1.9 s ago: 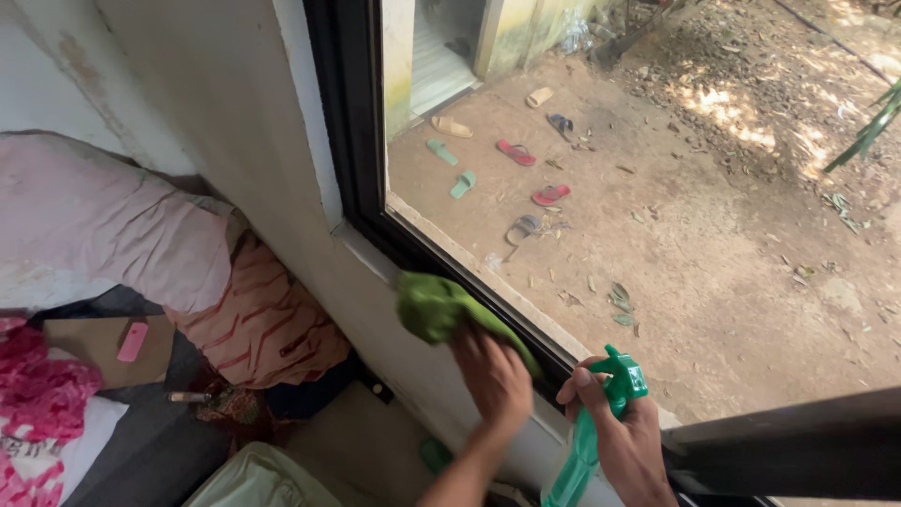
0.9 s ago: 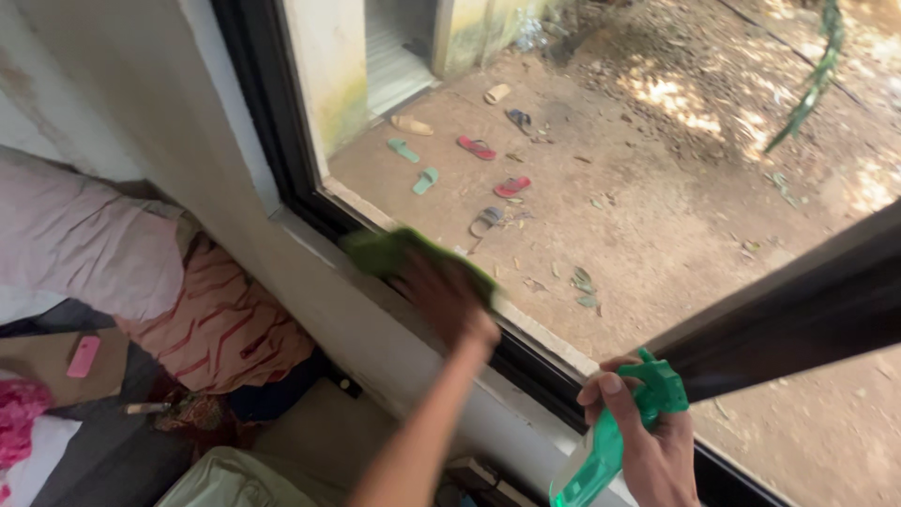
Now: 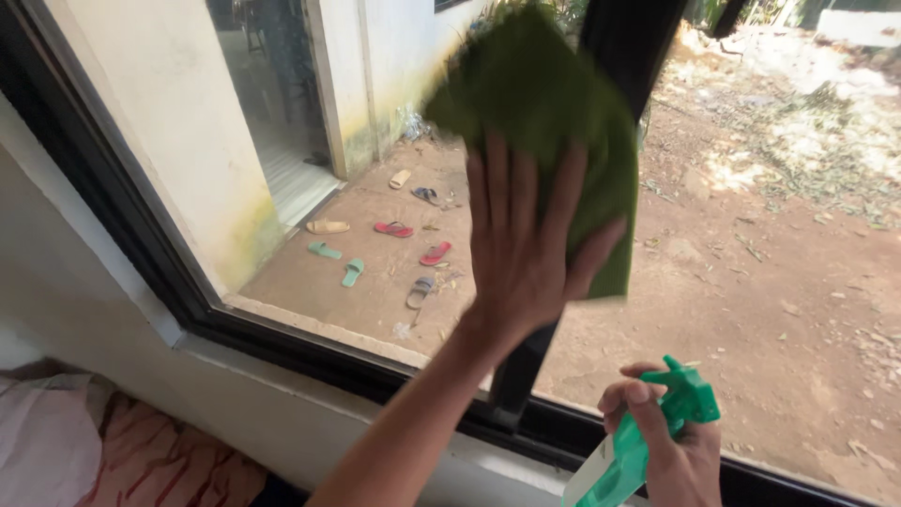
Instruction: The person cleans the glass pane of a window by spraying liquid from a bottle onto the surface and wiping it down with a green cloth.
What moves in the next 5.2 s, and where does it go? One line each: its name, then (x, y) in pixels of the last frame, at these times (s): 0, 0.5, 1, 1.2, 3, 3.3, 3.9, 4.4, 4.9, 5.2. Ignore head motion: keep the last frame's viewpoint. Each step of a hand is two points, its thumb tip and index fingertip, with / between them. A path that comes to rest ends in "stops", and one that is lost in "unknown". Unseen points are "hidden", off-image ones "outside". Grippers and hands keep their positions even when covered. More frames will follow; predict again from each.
green cloth: (546, 141) (482, 317) (516, 194) (567, 93) hidden hidden hidden hidden outside outside
green spray bottle: (633, 444) (703, 469) (741, 435) (725, 406) outside outside outside outside outside outside
left hand: (616, 229)/(576, 148) (530, 341)/(498, 312) (577, 235)/(521, 180) (637, 146)/(575, 67) unknown
right hand: (632, 383)/(630, 372) (697, 407)/(686, 392) (707, 406)/(702, 393) (694, 376)/(688, 362) outside outside outside unknown

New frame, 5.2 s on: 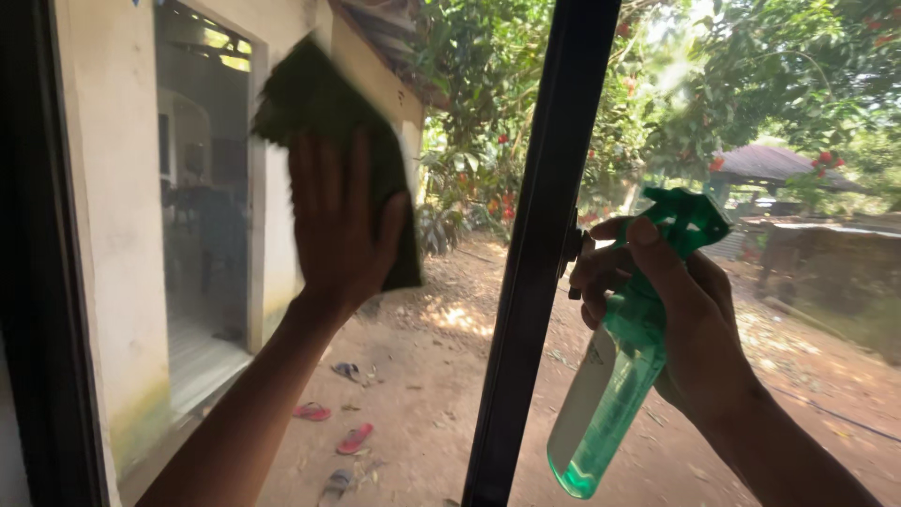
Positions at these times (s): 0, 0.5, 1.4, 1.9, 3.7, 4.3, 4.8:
green cloth: (338, 148) (299, 62) (130, 89) (266, 57) (290, 99) (372, 185) (372, 369)
green spray bottle: (626, 345) (550, 345) (439, 309) (444, 321) (527, 397) (560, 295) (598, 303)
left hand: (399, 200)/(357, 137) (330, 63)/outside (218, 130)/(146, 69) (302, 60)/outside (314, 82)/(270, 27) (405, 211)/(385, 136) (409, 373)/(397, 312)
right hand: (649, 226)/(603, 238) (580, 229)/(550, 237) (460, 192)/(452, 206) (459, 201)/(457, 216) (548, 299)/(531, 301) (578, 188)/(559, 202) (620, 182)/(599, 186)

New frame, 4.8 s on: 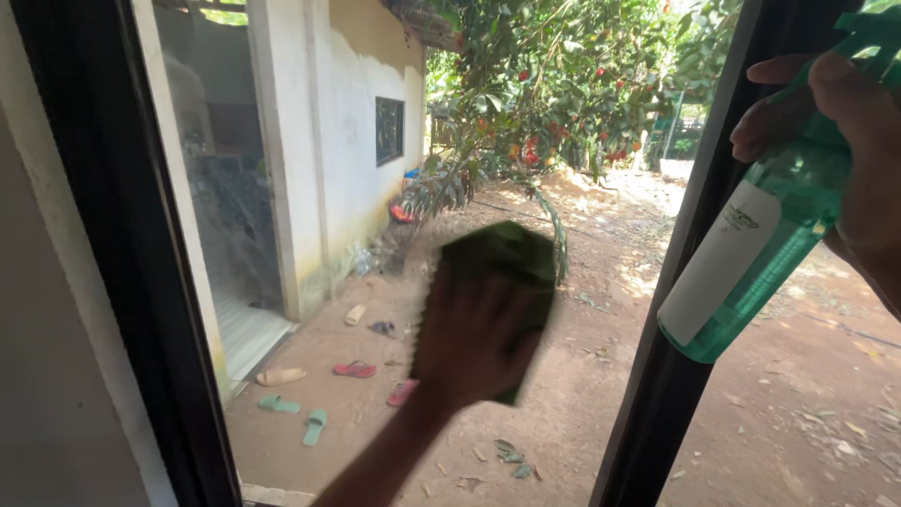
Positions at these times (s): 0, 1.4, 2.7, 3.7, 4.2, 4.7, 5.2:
green cloth: (493, 303) (318, 261) (498, 231) (243, 222) (503, 249) (432, 415) (435, 199)
green spray bottle: (767, 218) (763, 192) (748, 194) (635, 285) (658, 259) (662, 276) (693, 280)
left hand: (529, 306)/(516, 245) (382, 276)/(335, 227) (539, 272)/(527, 210) (319, 236)/(260, 198) (534, 284)/(523, 224) (473, 427)/(459, 393) (477, 239)/(455, 181)
right hand: (831, 70)/(770, 84) (843, 65)/(779, 88) (806, 70)/(752, 86) (650, 174)/(621, 177) (674, 146)/(640, 152) (678, 162)/(642, 163) (712, 163)/(677, 166)

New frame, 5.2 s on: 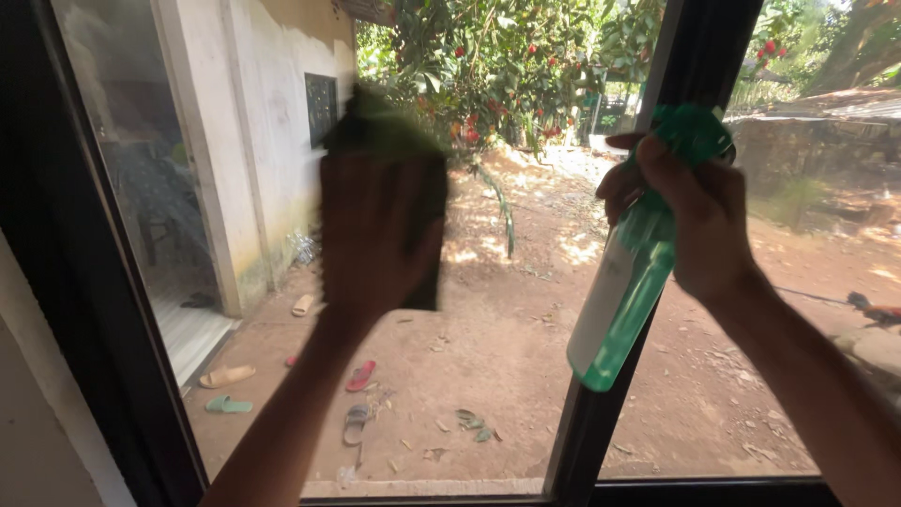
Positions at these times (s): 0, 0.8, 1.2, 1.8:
green cloth: (387, 190) (462, 201) (568, 186) (670, 177)
green spray bottle: (636, 253) (528, 352) (567, 328) (681, 292)
left hand: (433, 227)/(407, 171) (493, 211)/(484, 181) (564, 302)/(553, 183) (645, 354)/(650, 260)
right hand: (649, 146)/(617, 149) (545, 239)/(501, 232) (620, 223)/(590, 215) (737, 247)/(695, 214)

